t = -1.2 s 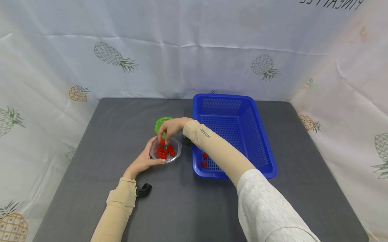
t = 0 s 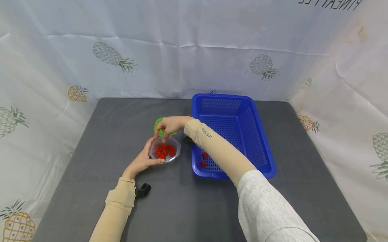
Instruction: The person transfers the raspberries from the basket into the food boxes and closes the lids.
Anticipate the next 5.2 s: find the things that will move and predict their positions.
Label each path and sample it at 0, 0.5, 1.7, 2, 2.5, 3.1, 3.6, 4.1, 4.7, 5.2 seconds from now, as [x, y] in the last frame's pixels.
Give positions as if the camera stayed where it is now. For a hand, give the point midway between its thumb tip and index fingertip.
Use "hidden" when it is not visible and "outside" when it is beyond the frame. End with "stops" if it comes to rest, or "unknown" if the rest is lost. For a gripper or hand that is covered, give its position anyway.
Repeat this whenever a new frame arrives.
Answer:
red raspberry: hidden hidden [212, 144] [212, 144] [212, 144] [212, 144] [213, 143] [212, 142] [211, 137] [208, 129]
right hand: [158, 141] [158, 136] [197, 126] [204, 128] [207, 136] [213, 144] [213, 146] [212, 145] [211, 139] [207, 131]

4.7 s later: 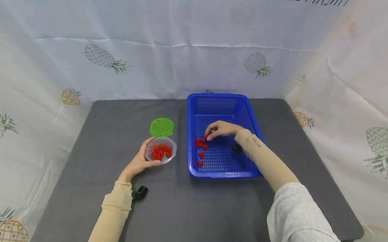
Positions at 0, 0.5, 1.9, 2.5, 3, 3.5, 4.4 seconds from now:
red raspberry: [207, 136] [203, 129] [160, 135] [158, 138] [155, 144] [157, 148] [157, 149]
right hand: [206, 139] [202, 131] [158, 139] [156, 143] [153, 147] [155, 148] [154, 143]

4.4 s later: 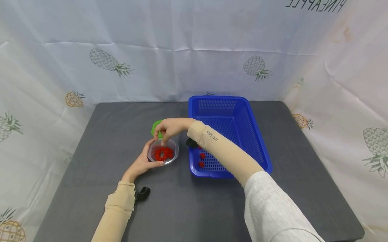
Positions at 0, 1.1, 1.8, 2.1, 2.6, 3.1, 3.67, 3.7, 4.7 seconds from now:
red raspberry: [203, 142] [203, 142] [203, 142] [203, 142] [203, 142] [202, 142] [203, 140] [202, 139] [201, 128]
right hand: [157, 143] [198, 126] [203, 137] [203, 140] [203, 143] [203, 143] [203, 142] [203, 141] [200, 128]

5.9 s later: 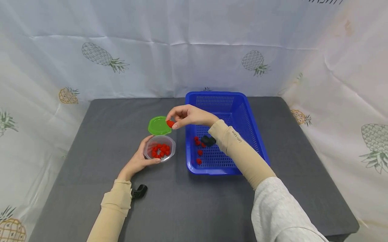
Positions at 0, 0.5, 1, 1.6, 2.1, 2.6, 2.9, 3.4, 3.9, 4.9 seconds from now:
red raspberry: [170, 124] [155, 127] [150, 134] [153, 139] [157, 138] [159, 140] [160, 146] [160, 146] hidden hidden
right hand: [169, 124] [154, 129] [148, 136] [152, 141] [155, 140] [157, 143] [156, 143] [154, 141] [160, 138] [195, 133]

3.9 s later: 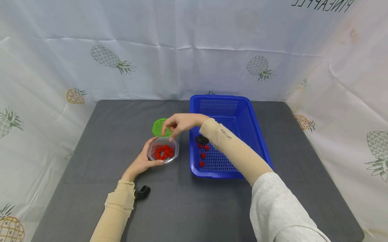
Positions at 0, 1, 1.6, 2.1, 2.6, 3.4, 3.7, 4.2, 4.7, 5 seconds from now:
red raspberry: [207, 147] [207, 147] [207, 147] [207, 147] [207, 147] [205, 143] [205, 137] [199, 131] [183, 130] [170, 129]
right hand: [165, 139] [200, 135] [205, 145] [207, 148] [207, 149] [206, 144] [206, 138] [200, 133] [184, 131] [170, 130]

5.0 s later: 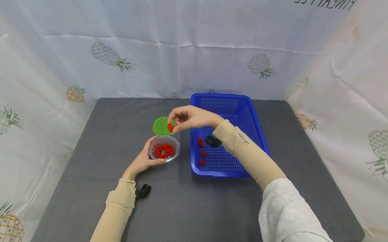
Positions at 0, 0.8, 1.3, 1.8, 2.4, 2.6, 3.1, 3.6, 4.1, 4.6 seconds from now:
red raspberry: [171, 128] [159, 136] [160, 142] [160, 146] [160, 146] [160, 146] [160, 146] [160, 146] hidden hidden
right hand: [170, 128] [157, 137] [158, 143] [157, 143] [157, 143] [156, 141] [163, 135] [180, 135] [198, 134] [203, 139]

